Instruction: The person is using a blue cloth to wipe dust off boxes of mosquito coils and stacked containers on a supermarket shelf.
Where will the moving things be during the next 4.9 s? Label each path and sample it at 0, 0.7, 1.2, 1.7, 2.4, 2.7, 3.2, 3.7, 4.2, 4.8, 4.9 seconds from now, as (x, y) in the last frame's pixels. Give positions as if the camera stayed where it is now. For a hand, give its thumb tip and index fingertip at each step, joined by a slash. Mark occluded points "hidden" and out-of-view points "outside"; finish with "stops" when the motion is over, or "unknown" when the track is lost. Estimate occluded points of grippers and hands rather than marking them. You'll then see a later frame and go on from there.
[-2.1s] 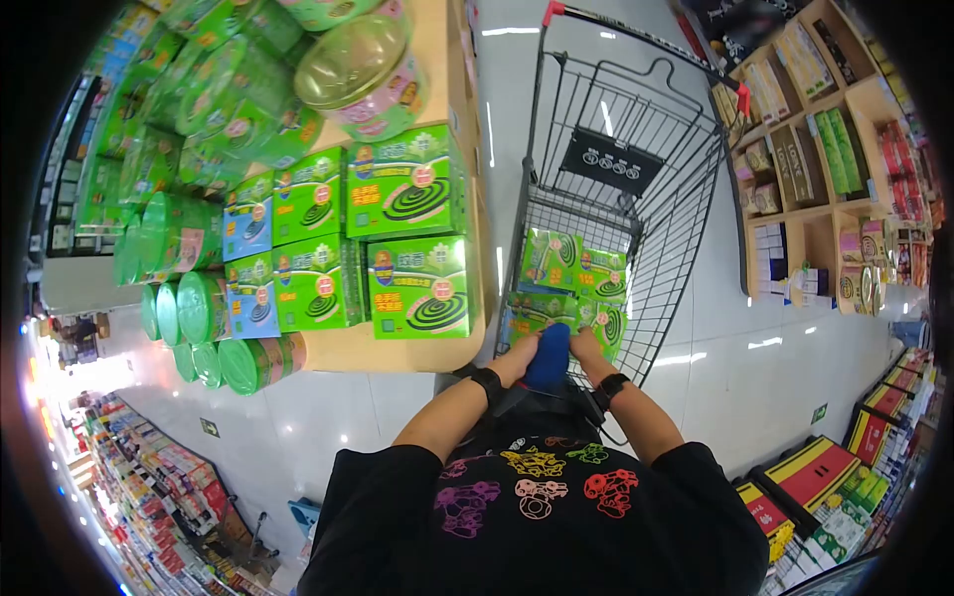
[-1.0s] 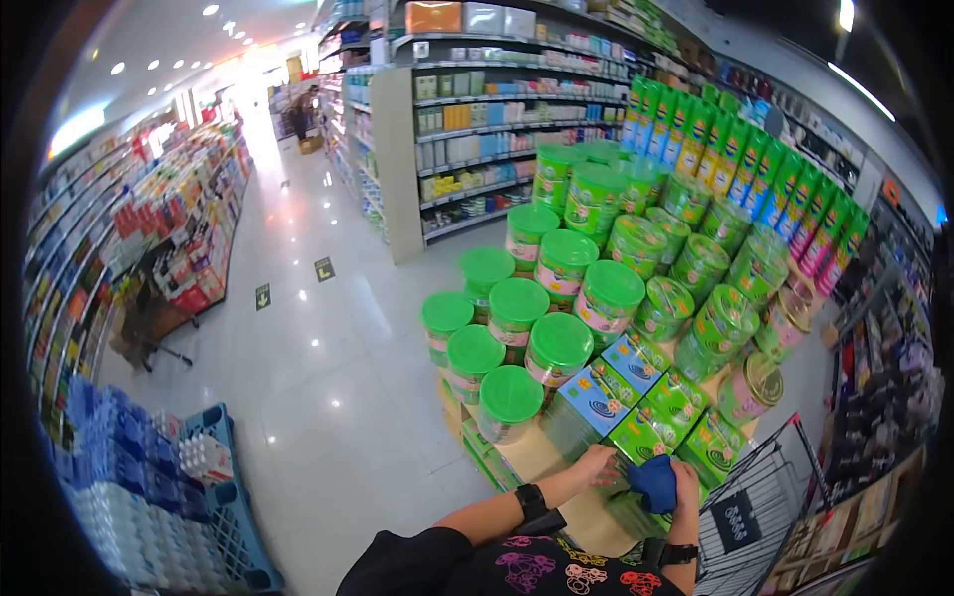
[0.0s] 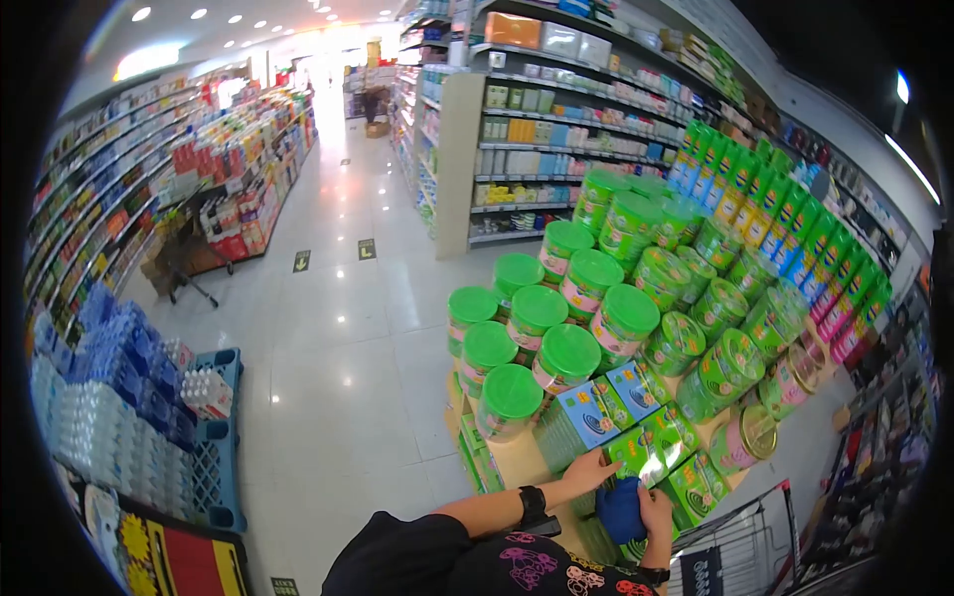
blue cloth: (620, 510) (696, 532) (725, 532) (747, 561) (745, 564) (758, 571) (761, 589) (708, 594) (706, 588) (756, 585) (757, 581)
green mosquito coil box: (632, 456) (658, 464) (717, 510) (730, 532) (734, 546) (731, 542) (728, 529) (715, 534) (710, 528) (692, 516) (686, 525)
left hand: (620, 465)/(603, 463) (645, 460)/(648, 443) (693, 514)/(702, 495) (707, 543)/(723, 521) (710, 545)/(732, 528) (710, 537)/(735, 526) (708, 529)/(726, 508) (703, 523)/(722, 511) (707, 513)/(723, 493) (701, 487)/(709, 488) (699, 494)/(706, 502)
right hand: (639, 488)/(644, 498) (722, 523)/(721, 520) (701, 553)/(745, 528) (714, 574)/(762, 560) (721, 585)/(754, 559) (733, 591)/(768, 563) outside/(784, 581) outside/(738, 571) (698, 592)/(739, 568) (738, 592)/(781, 578) (739, 594)/(778, 575)

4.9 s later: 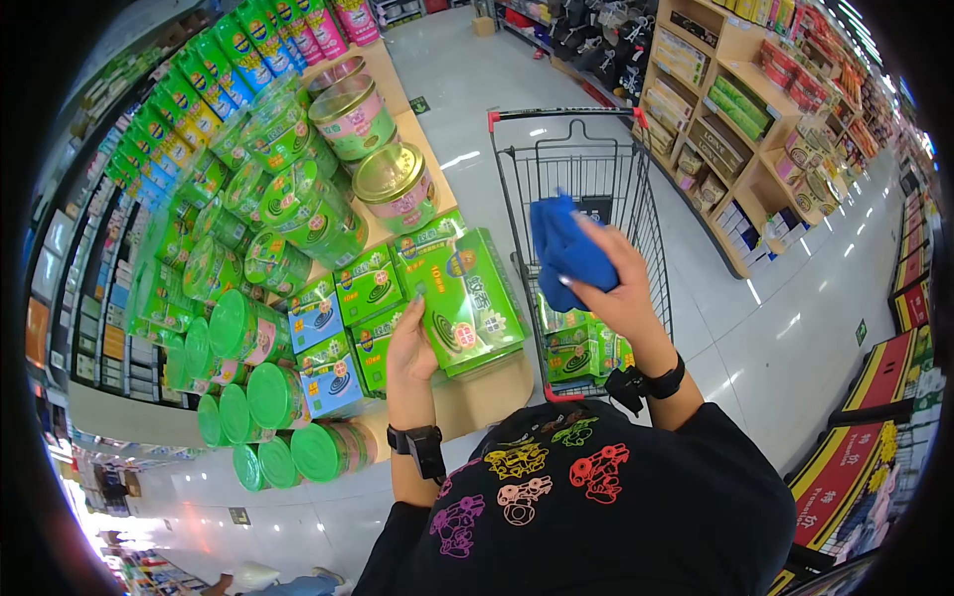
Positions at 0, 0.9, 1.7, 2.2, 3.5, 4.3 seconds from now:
blue cloth: (568, 253) (562, 338) (562, 356) (571, 342) (479, 298) (487, 397)
green mosquito coil box: (465, 301) (491, 320) (507, 323) (529, 296) (455, 334) (407, 382)
left hand: (418, 297)/(436, 281) (442, 302)/(447, 281) outside (513, 299)/(457, 207) (413, 338)/(459, 308) (362, 386)/(416, 356)
right hand: (580, 279)/(574, 220) (537, 315)/(525, 282) (538, 325)/(520, 303) (557, 299)/(542, 279) (502, 332)/(479, 284) (484, 369)/(490, 335)

